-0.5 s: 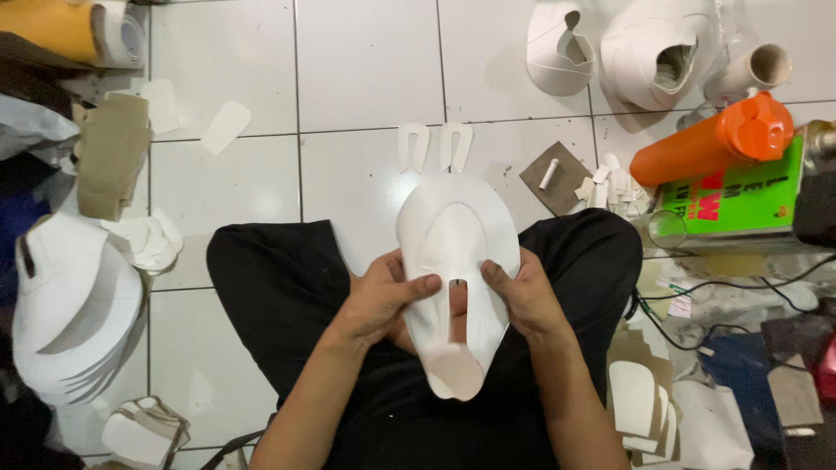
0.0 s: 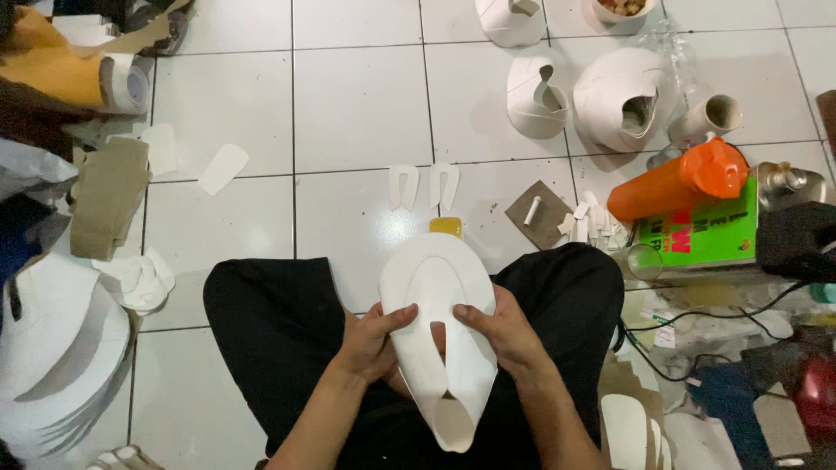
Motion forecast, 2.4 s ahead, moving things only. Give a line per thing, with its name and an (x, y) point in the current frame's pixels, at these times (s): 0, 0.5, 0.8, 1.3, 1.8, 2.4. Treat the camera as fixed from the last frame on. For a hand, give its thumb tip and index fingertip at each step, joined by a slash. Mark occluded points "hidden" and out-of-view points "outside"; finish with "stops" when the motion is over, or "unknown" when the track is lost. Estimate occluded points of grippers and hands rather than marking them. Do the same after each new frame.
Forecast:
white shoe upper: (439, 320) (404, 274) (416, 293) (574, 165) (603, 91) (608, 93)
left hand: (423, 311)/(432, 307) (381, 292)/(385, 267) (378, 301)/(389, 273) (232, 326)/(214, 309) stops
right hand: (451, 311)/(452, 300) (477, 328)/(474, 301) (465, 313)/(472, 312) (598, 154)/(607, 139) (608, 123)/(618, 120) (546, 156)/(548, 152)

